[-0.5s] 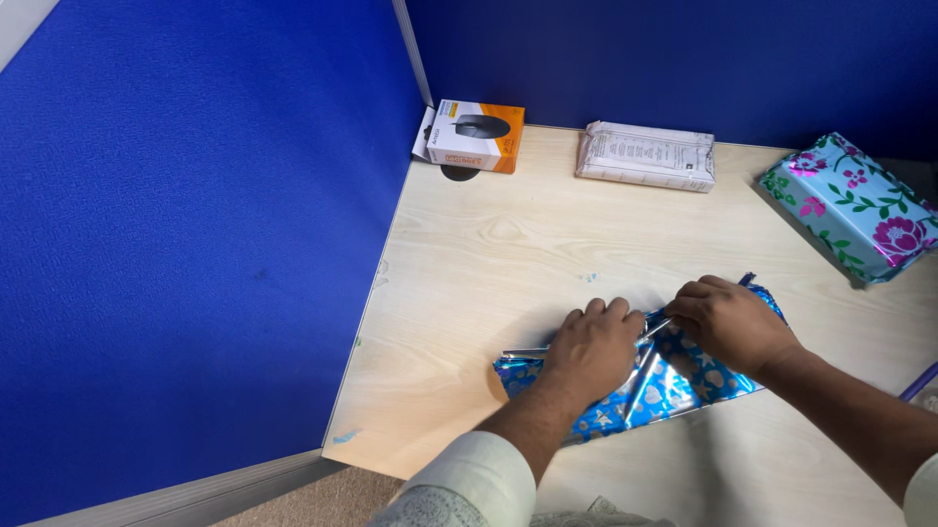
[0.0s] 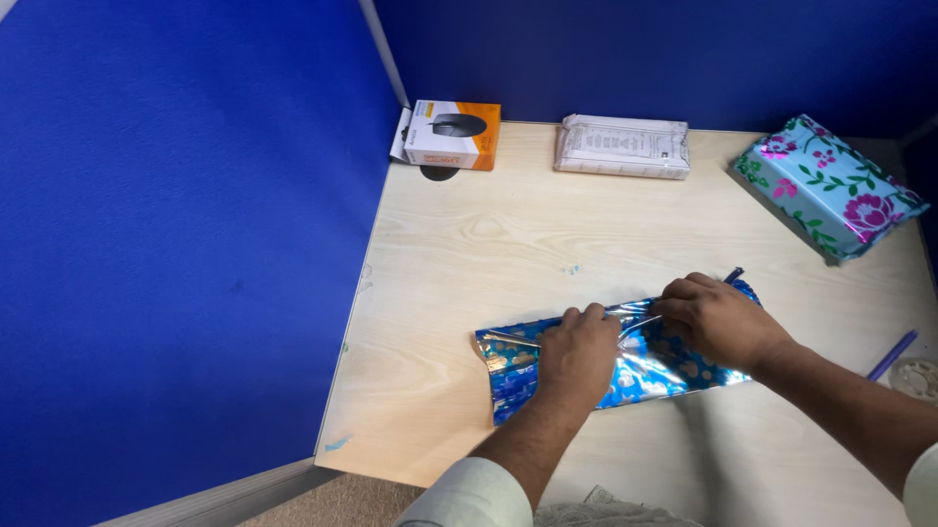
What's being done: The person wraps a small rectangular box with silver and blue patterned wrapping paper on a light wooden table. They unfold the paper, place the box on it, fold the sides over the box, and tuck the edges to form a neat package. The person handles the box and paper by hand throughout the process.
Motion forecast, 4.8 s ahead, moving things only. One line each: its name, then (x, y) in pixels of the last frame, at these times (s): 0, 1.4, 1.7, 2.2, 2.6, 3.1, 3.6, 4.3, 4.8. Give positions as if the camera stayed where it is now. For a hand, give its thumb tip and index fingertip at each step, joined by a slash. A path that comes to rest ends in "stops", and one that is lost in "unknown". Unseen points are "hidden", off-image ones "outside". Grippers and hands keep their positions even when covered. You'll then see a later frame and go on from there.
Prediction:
blue and silver wrapping paper package: (623, 351) (610, 343) (611, 343) (614, 336) (604, 327) (605, 318) (605, 326) (632, 351) (667, 364)
left hand: (610, 349)/(609, 340) (620, 361)/(612, 314) (633, 368)/(610, 311) (631, 361)/(606, 307) (636, 347)/(599, 292) (638, 357)/(603, 290) (623, 297)/(632, 289) (631, 313)/(668, 300) (671, 322)/(711, 308)
right hand: (669, 327)/(651, 307) (731, 346)/(716, 311) (745, 329)/(736, 310) (652, 379)/(649, 309) (655, 371)/(643, 296) (655, 361)/(649, 293) (660, 370)/(647, 303) (679, 383)/(661, 317) (716, 396)/(705, 331)

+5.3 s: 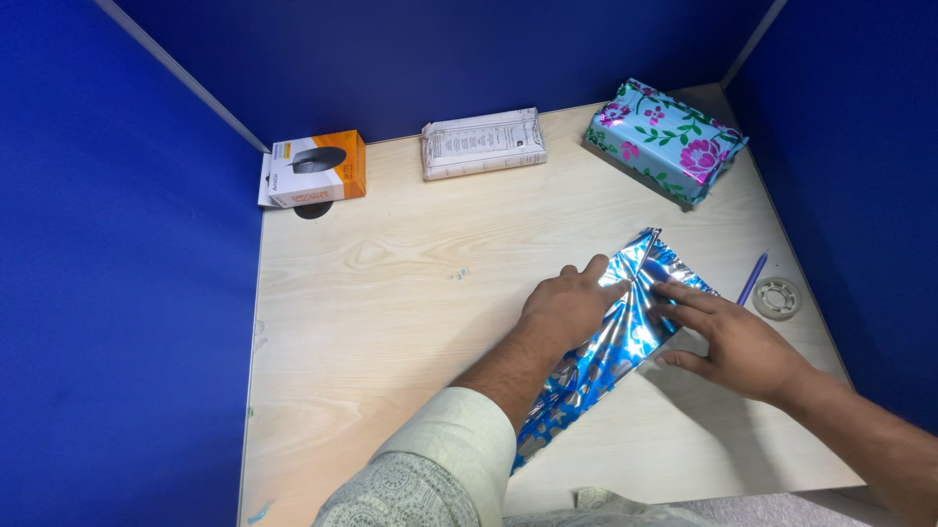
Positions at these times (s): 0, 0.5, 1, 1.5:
blue and silver wrapping paper package: (594, 348) (593, 348) (600, 342) (576, 342)
purple pen: (750, 283) (750, 283) (750, 283) (678, 251)
left hand: (590, 306)/(626, 287) (589, 308)/(627, 286) (590, 304)/(628, 285) (566, 311)/(601, 285)
right hand: (662, 364)/(652, 314) (677, 330)/(678, 304) (752, 313)/(759, 277) (696, 301)/(671, 264)

